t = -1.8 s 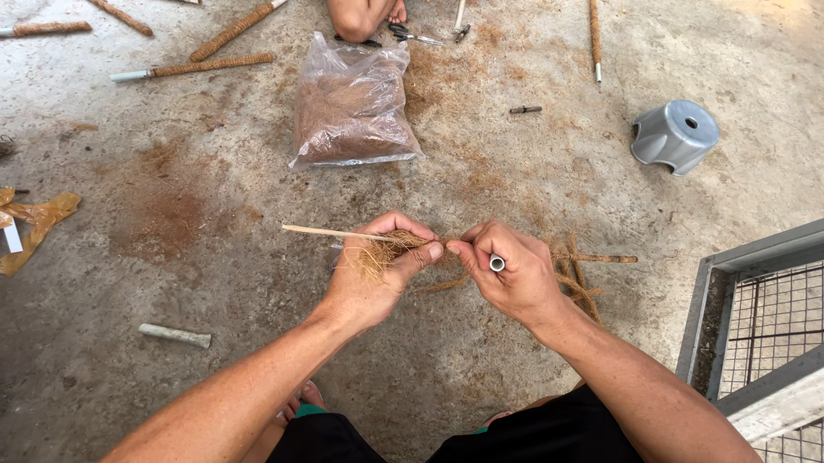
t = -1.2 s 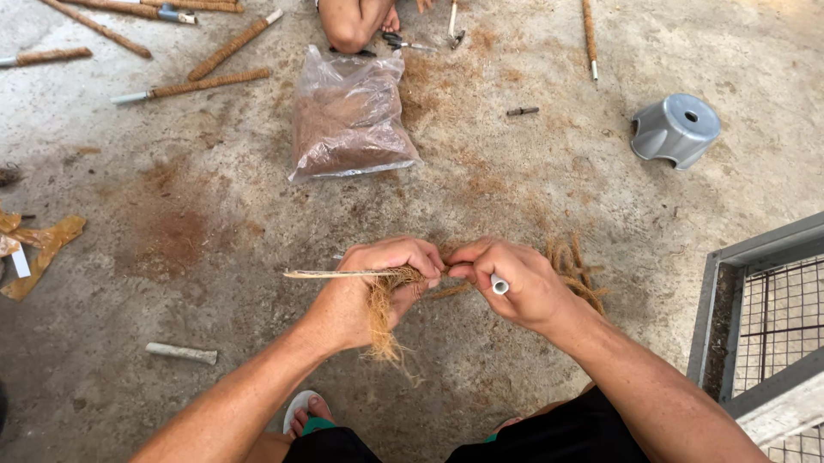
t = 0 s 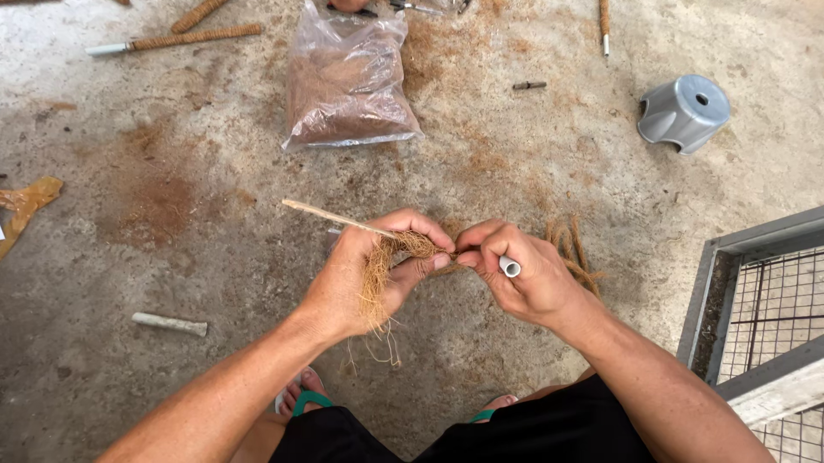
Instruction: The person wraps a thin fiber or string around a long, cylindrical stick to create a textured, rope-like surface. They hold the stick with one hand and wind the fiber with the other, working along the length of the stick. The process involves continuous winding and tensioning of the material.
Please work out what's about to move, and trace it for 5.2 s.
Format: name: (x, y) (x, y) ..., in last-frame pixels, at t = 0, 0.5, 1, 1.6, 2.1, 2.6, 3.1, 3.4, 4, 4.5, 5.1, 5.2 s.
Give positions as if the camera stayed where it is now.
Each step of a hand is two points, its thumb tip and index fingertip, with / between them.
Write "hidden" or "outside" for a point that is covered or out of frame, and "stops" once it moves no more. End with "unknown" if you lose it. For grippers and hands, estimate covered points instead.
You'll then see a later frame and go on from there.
thin wooden stick partly wrapped in fiber: (451, 253) (453, 273) (453, 241) (452, 267) (456, 273) (458, 268) (457, 280) (457, 266) (461, 254) (471, 241) (465, 249) (467, 252)
bundle of brown coconut fiber: (382, 261) (384, 262) (378, 235) (395, 270) (393, 271) (403, 274) (374, 287) (382, 259) (378, 246) (385, 223) (395, 215) (390, 222)
short white and black tube: (510, 266) (513, 256) (512, 265) (503, 254) (518, 272) (517, 299) (523, 247) (526, 246) (528, 269) (525, 246) (522, 230) (520, 230)
left hand: (442, 268)/(450, 253) (445, 277)/(450, 264) (452, 254)/(443, 240) (449, 277)/(447, 267) (443, 283)/(445, 271) (448, 278)/(446, 269) (431, 287)/(446, 282) (450, 278)/(453, 266) (439, 273)/(444, 224) (409, 277)/(416, 266) (431, 258)/(428, 184) (428, 250)/(432, 202)
right hand: (465, 256)/(487, 259) (469, 268)/(491, 263) (468, 249)/(494, 253) (471, 263)/(485, 252) (477, 285)/(503, 271) (467, 285)/(498, 283) (477, 270)/(510, 266) (472, 265)/(508, 263) (471, 258)/(509, 264) (473, 244)/(509, 249) stops

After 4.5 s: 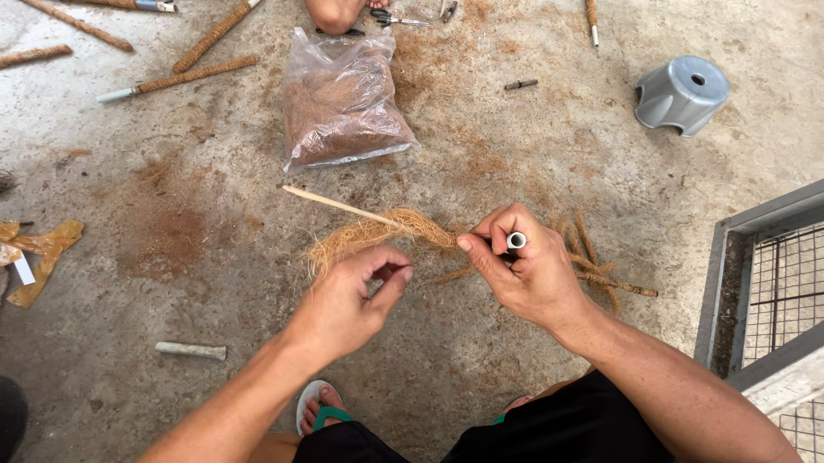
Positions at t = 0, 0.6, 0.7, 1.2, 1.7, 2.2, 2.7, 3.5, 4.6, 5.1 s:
thin wooden stick partly wrapped in fiber: (461, 242) (457, 250) (457, 253) (457, 253) (460, 244) (463, 239) (457, 245) (468, 271) (496, 274) (489, 282)
bundle of brown coconut fiber: (376, 231) (381, 223) (377, 231) (380, 244) (389, 250) (400, 256) (408, 277) (385, 211) (412, 287) (435, 287)
short white and black tube: (515, 242) (511, 227) (509, 227) (513, 227) (518, 227) (515, 222) (504, 229) (489, 246) (491, 250) (490, 253)
left hand: (405, 281)/(411, 271) (418, 262)/(411, 191) (415, 255)/(416, 207) (419, 255)/(421, 240) (425, 257)/(419, 245) (428, 275)/(429, 243) (428, 277)/(424, 254) (407, 234)/(383, 240) (389, 299)/(435, 267) (408, 309)/(444, 290)
right hand: (464, 244)/(499, 247) (465, 248)/(496, 245) (466, 249)/(496, 245) (468, 247)/(486, 242) (471, 240)/(493, 241) (470, 234)/(498, 240) (459, 242)/(490, 246) (447, 263)/(479, 262) (457, 275)/(487, 267) (457, 282)/(488, 271)

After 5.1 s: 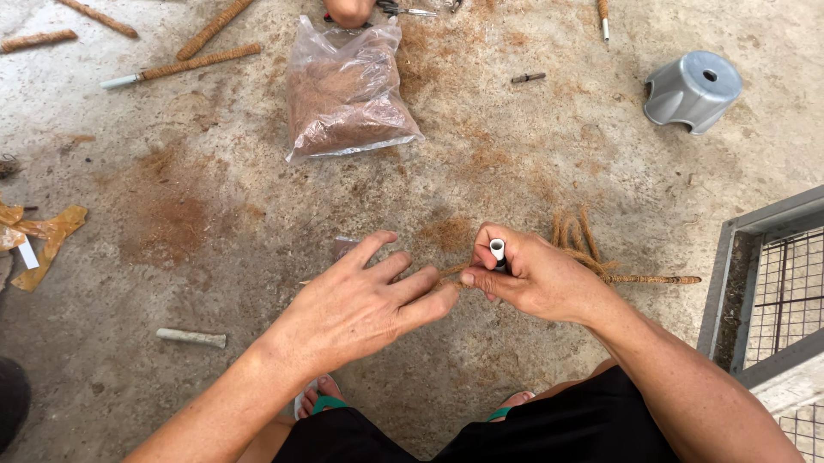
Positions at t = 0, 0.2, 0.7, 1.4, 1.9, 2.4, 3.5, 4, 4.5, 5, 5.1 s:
thin wooden stick partly wrapped in fiber: (496, 279) (499, 282) (495, 282) (506, 274) (509, 276) (512, 275) (527, 275) (527, 270) stops
bundle of brown coconut fiber: (440, 283) (438, 287) (422, 338) (399, 262) (396, 242) (418, 274) (404, 309) (406, 284) (403, 253) (397, 250) (397, 249)
left hand: (413, 305)/(450, 286) (415, 313)/(448, 295) (417, 307)/(437, 294) (411, 266)/(404, 261) (407, 257)/(384, 235) (401, 269)/(415, 265) (374, 323)/(412, 284) (413, 299)/(407, 282) (405, 263)/(389, 272) (399, 255)/(387, 273) (400, 254)/(388, 271)
right hand: (463, 278)/(495, 268) (463, 279)/(493, 268) (464, 278)/(492, 270) (465, 268)/(500, 262) (465, 268)/(499, 261) (468, 268)/(502, 263) (468, 279)/(500, 270) (475, 270)/(511, 263) (473, 270)/(505, 262) stops

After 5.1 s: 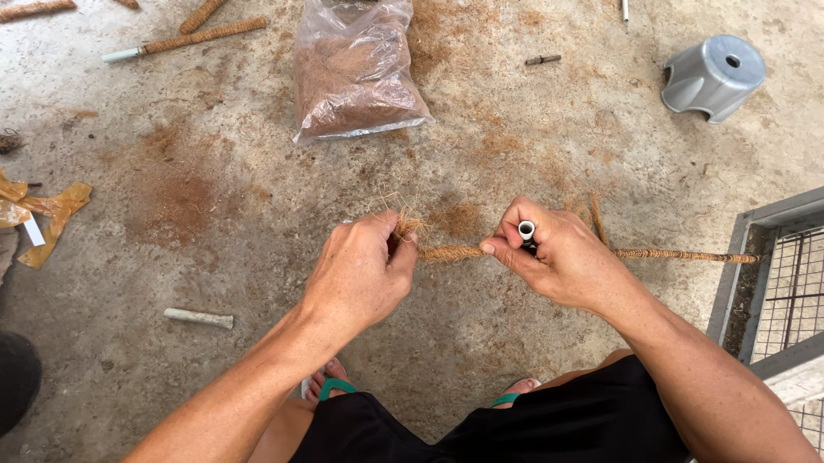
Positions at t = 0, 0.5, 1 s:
bundle of brown coconut fiber: (408, 231) (405, 235) (436, 252)
left hand: (410, 238)/(398, 254) (418, 249)/(408, 220) (428, 245)/(410, 250)

